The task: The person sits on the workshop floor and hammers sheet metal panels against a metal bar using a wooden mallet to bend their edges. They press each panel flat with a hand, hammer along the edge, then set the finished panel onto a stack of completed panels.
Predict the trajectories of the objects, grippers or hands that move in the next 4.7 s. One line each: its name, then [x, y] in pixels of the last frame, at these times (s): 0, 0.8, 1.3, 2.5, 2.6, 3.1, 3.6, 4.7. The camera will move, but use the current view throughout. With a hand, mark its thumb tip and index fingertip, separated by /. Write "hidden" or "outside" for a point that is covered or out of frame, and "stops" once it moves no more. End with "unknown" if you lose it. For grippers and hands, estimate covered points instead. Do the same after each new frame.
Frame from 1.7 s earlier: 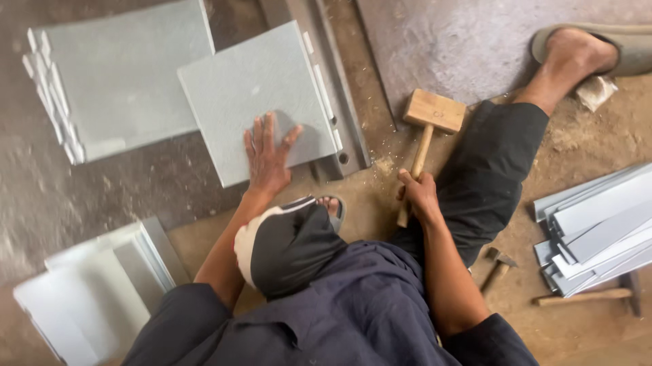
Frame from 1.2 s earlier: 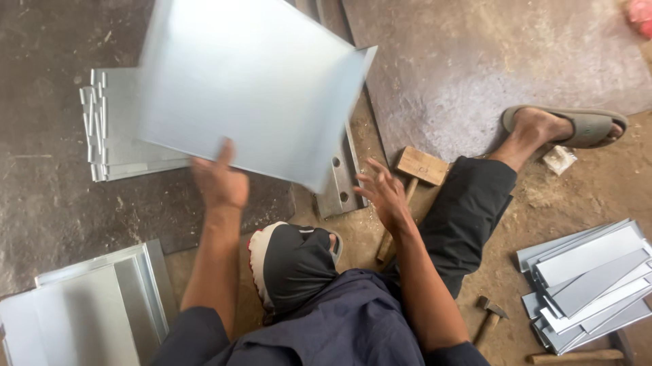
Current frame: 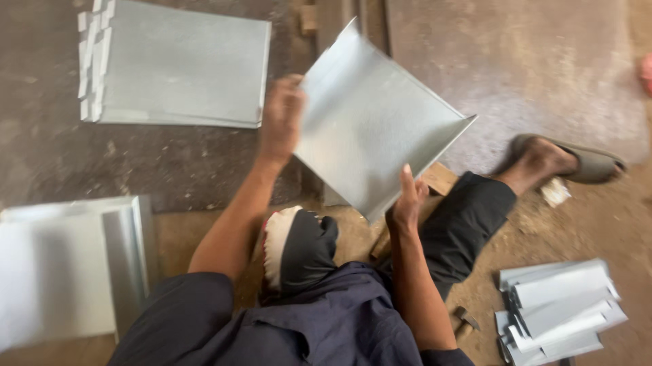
galvanized sheet metal panel: [375, 122] [71, 186] outside [54, 267] [53, 264] [48, 256] [21, 259] [94, 233]
left hand: [306, 94]/[309, 87] [112, 192]/[99, 166] [33, 260]/[10, 260] [112, 266]/[83, 259] [114, 258]/[72, 251] [103, 266]/[90, 265] [106, 250]/[99, 248] [259, 105]/[249, 90]
right hand: [404, 168]/[402, 177] [408, 197]/[403, 200] [404, 206]/[402, 208] [402, 207]/[400, 208] [401, 206]/[400, 208] [400, 207]/[401, 208] [400, 207]/[401, 208] [407, 207]/[406, 210]

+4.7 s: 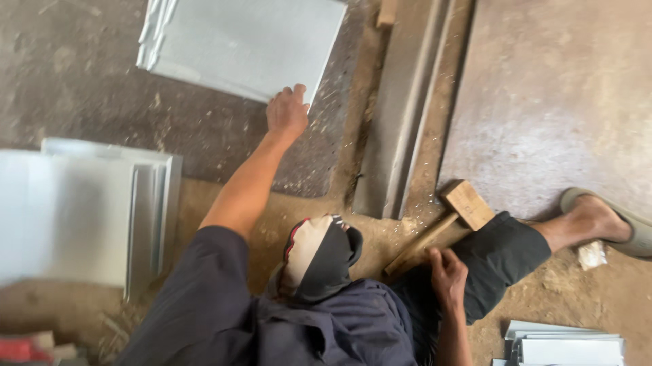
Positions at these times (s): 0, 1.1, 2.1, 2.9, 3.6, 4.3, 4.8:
galvanized sheet metal panel: [244, 41] [362, 122] [353, 114] [350, 113] [350, 122] [355, 107] [376, 85]
left hand: [308, 105]/[302, 87] [328, 170]/[334, 173] [384, 163]/[383, 148] [423, 145]/[402, 94] [421, 149]/[402, 102] [402, 138]/[402, 97] [397, 109]/[403, 87]
right hand: [434, 251]/[431, 253] [409, 181]/[402, 183] [411, 180]/[401, 184] [410, 181]/[399, 188] [410, 180]/[398, 190] [413, 109]/[423, 91] [424, 110]/[431, 92]

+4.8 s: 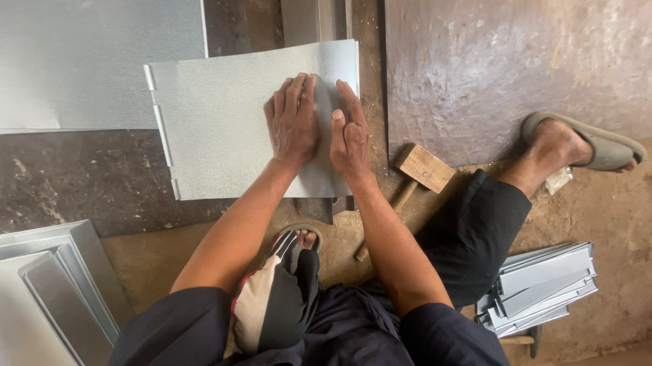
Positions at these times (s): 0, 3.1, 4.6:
wooden mallet: [412, 186] [369, 186] [411, 114]
galvanized sheet metal panel: [255, 122] [227, 138] [235, 137]
left hand: [312, 104]/[310, 77] [310, 153]/[332, 122] [339, 204]/[333, 179]
right hand: [340, 109]/[343, 81] [354, 260]/[355, 273] [356, 187]/[358, 199]

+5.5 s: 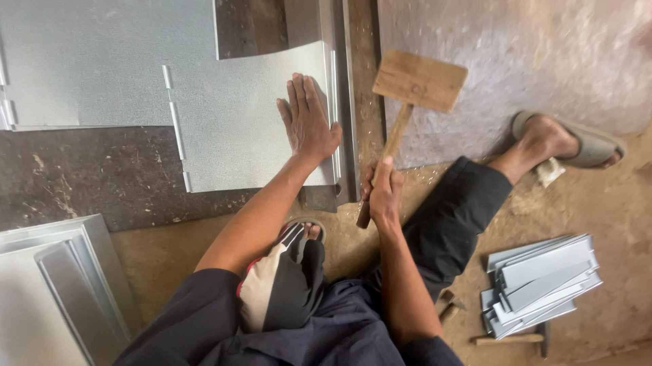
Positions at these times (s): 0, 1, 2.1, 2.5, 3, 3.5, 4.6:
wooden mallet: [405, 112] [380, 83] [380, 167] [397, 191] [407, 170] stops
galvanized sheet metal panel: [253, 120] [256, 117] [261, 127] [265, 125] [268, 120] [209, 98] [273, 121]
left hand: [336, 124]/[304, 75] [338, 119]/[306, 73] [314, 110]/[309, 82] [317, 108]/[312, 80] [289, 84]/[268, 33] [141, 109]/[115, 80] [308, 197]/[309, 184]
right hand: [382, 158]/[366, 177] [373, 130]/[362, 152] [376, 209]/[365, 230] [376, 235]/[365, 256] [392, 199]/[381, 212] [391, 200]/[389, 190] [350, 177]/[345, 179]

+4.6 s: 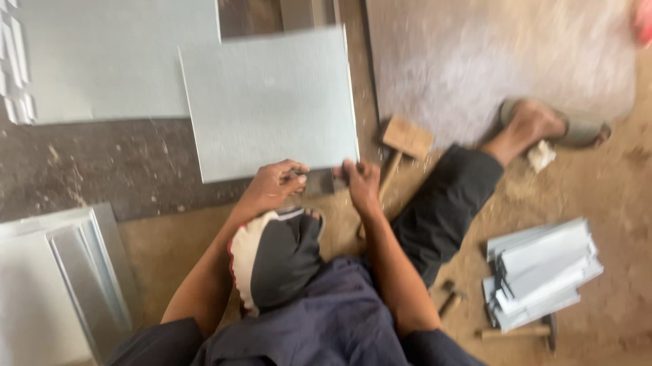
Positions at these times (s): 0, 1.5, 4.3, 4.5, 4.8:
wooden mallet: [397, 158] [397, 158] [355, 155] [354, 149] [381, 141]
galvanized sheet metal panel: [270, 104] [267, 102] [249, 115] [256, 115] [250, 105]
left hand: [304, 176]/[305, 166] [320, 94]/[307, 63] [307, 125]/[332, 103] [311, 119]/[335, 96] [329, 147]/[335, 122]
right hand: [345, 157]/[340, 161] [329, 83]/[333, 60] [359, 209]/[358, 220] [354, 197]/[360, 219] [369, 199]/[358, 211]

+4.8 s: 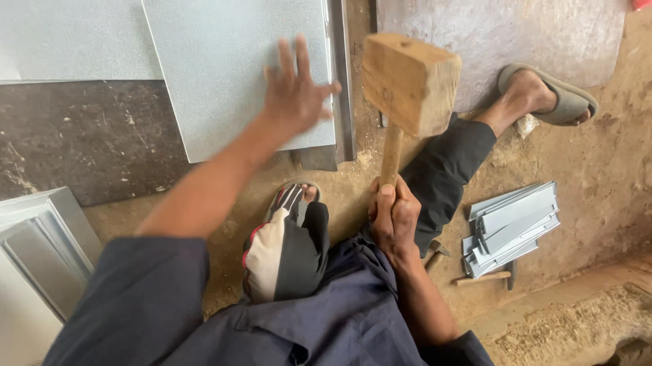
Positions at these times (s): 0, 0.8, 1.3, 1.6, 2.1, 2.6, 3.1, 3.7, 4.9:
wooden mallet: [400, 120] [352, 67] [388, 48] [427, 40] [398, 61] [426, 46] [423, 31] [372, 59] [411, 147]
galvanized sheet metal panel: [239, 66] [246, 71] [247, 71] [248, 70] [247, 71] [251, 66] [252, 66] [256, 64] [255, 70]
left hand: [332, 118]/[338, 89] [343, 133]/[334, 115] [343, 133]/[336, 110] [344, 130]/[335, 110] [340, 113]/[339, 73] [335, 114]/[327, 83] [335, 115]/[327, 83] [333, 114]/[327, 80] [308, 110]/[312, 42]
right hand: [388, 184]/[373, 195] [358, 137]/[359, 148] [367, 112]/[364, 123] [379, 96]/[370, 110] [385, 118]/[367, 142] [389, 102]/[371, 120] [390, 86]/[370, 104] [358, 110]/[353, 137] [387, 185]/[368, 201]

